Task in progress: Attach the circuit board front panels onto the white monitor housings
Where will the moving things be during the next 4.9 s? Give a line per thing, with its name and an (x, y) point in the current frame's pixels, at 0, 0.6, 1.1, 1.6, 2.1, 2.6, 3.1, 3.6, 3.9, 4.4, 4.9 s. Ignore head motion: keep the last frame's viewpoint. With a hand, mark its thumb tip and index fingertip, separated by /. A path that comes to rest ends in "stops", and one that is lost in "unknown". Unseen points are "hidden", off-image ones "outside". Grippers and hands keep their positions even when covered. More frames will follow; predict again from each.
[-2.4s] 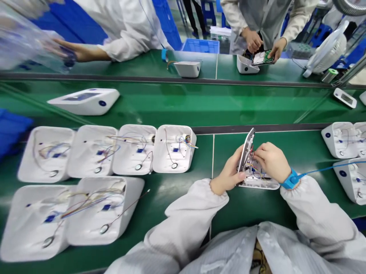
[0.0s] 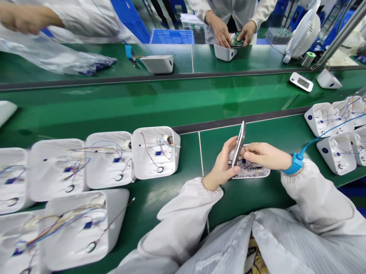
white front panel with screen and circuit board: (238, 145) (240, 146) (249, 153) (252, 162) (256, 160) (247, 161) (250, 160) (256, 157) (256, 155) (257, 162) (259, 162)
white monitor housing with wires: (251, 167) (252, 167) (255, 168) (257, 169) (258, 166) (248, 165) (249, 165) (255, 163) (256, 161) (255, 169) (257, 170)
left hand: (239, 169)/(238, 138) (241, 172)/(238, 139) (249, 176)/(242, 142) (243, 184)/(252, 154) (252, 182)/(255, 145) (247, 154)/(232, 134) (242, 138)/(241, 134) (248, 138)/(241, 132) (262, 151)/(254, 130) (258, 173)/(256, 149) (261, 176)/(256, 147)
right hand: (240, 158)/(246, 163) (245, 160)/(244, 162) (246, 153)/(246, 147) (264, 141)/(259, 144) (270, 156)/(260, 153) (257, 162)/(253, 145) (259, 156)/(253, 140) (262, 135)/(258, 140) (267, 142)/(270, 143) (254, 172)/(243, 151) (252, 173)/(242, 151)

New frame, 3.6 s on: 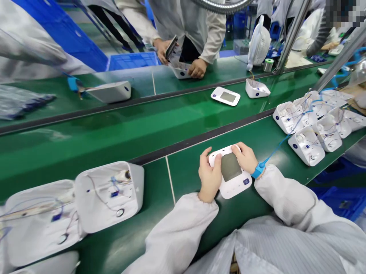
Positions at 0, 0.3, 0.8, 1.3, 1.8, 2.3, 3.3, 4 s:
white front panel with screen and circuit board: (230, 170) (233, 171) (230, 183) (220, 176) (213, 178) (220, 178) (218, 177) (221, 177)
white monitor housing with wires: (230, 176) (233, 177) (228, 192) (220, 185) (215, 184) (222, 184) (220, 184) (223, 183)
left hand: (218, 152)/(211, 146) (235, 161)/(223, 142) (237, 185)/(230, 160) (241, 187)/(230, 158) (243, 191)/(230, 160) (242, 191)/(229, 157) (243, 189)/(226, 154) (241, 189)/(226, 156)
right hand: (232, 145)/(231, 150) (239, 150)/(244, 150) (230, 186)/(215, 167) (228, 188)/(214, 167) (220, 184)/(206, 156) (216, 166)/(208, 146) (216, 144)/(218, 135) (237, 149)/(240, 138)

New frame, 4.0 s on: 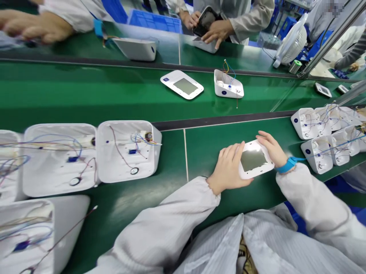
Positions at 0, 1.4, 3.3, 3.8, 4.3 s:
white front panel with screen and circuit board: (254, 159) (252, 87) (234, 78) stops
white monitor housing with wires: (254, 165) (252, 96) (234, 86) stops
white front panel with screen and circuit board: (182, 84) (182, 84) hidden hidden (94, 43)
white monitor housing with wires: (229, 84) (229, 84) (250, 162) (247, 165) (251, 163)
left hand: (251, 179)/(246, 144) (230, 147)/(230, 135) unknown
right hand: (257, 141)/(258, 132) (264, 86)/(264, 83) (262, 153)/(259, 140) (237, 158)/(230, 155) (234, 168)/(235, 168)

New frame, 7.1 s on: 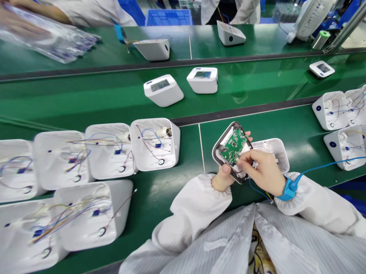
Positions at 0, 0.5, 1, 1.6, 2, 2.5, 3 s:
right hand: (239, 161)/(240, 166) (239, 160)/(231, 144) (275, 211)/(266, 194) (264, 143)/(262, 148) (255, 142)/(258, 149) (254, 141)/(261, 149) (248, 151)/(248, 155)

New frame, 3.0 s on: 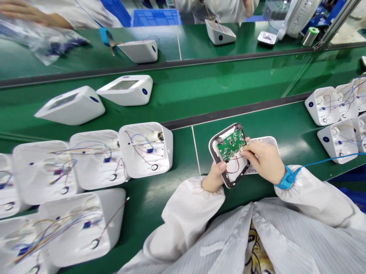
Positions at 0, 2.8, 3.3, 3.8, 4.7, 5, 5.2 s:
white front panel with screen and circuit board: (229, 155) hidden hidden (243, 144) (248, 145) (249, 145) (252, 148)
white monitor housing with wires: (259, 155) (257, 160) (258, 161) (261, 159) (261, 160) (262, 161) (265, 162)
right hand: (242, 152)/(242, 155) (244, 144)/(247, 147) (243, 143)/(247, 146) (249, 143)/(251, 150) (253, 156)/(252, 157) (252, 154)/(252, 156) (253, 148)/(252, 149)

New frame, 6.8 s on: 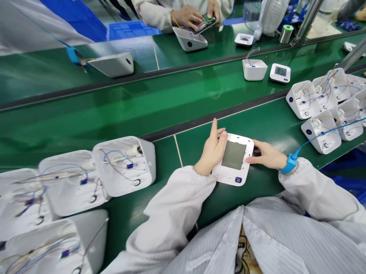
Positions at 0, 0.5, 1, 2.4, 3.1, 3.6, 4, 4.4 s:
white front panel with screen and circuit board: (233, 158) (240, 153) (239, 148) (245, 158) (247, 151) (247, 152) (244, 152) (225, 161)
white monitor housing with wires: (234, 164) (240, 159) (240, 155) (246, 164) (249, 158) (248, 158) (245, 158) (230, 151)
left hand: (224, 136)/(215, 120) (229, 135)/(218, 126) (245, 141)/(229, 118) (255, 177)/(239, 137) (254, 176)/(235, 136) (253, 175)/(237, 135) (247, 173)/(224, 138) (241, 165)/(198, 142)
right hand: (244, 160)/(239, 141) (245, 135)/(243, 131) (249, 133)/(253, 132) (217, 153)/(206, 129) (216, 125)/(219, 110) (217, 120)/(222, 115) (247, 142)/(246, 138) (236, 171)/(229, 139)

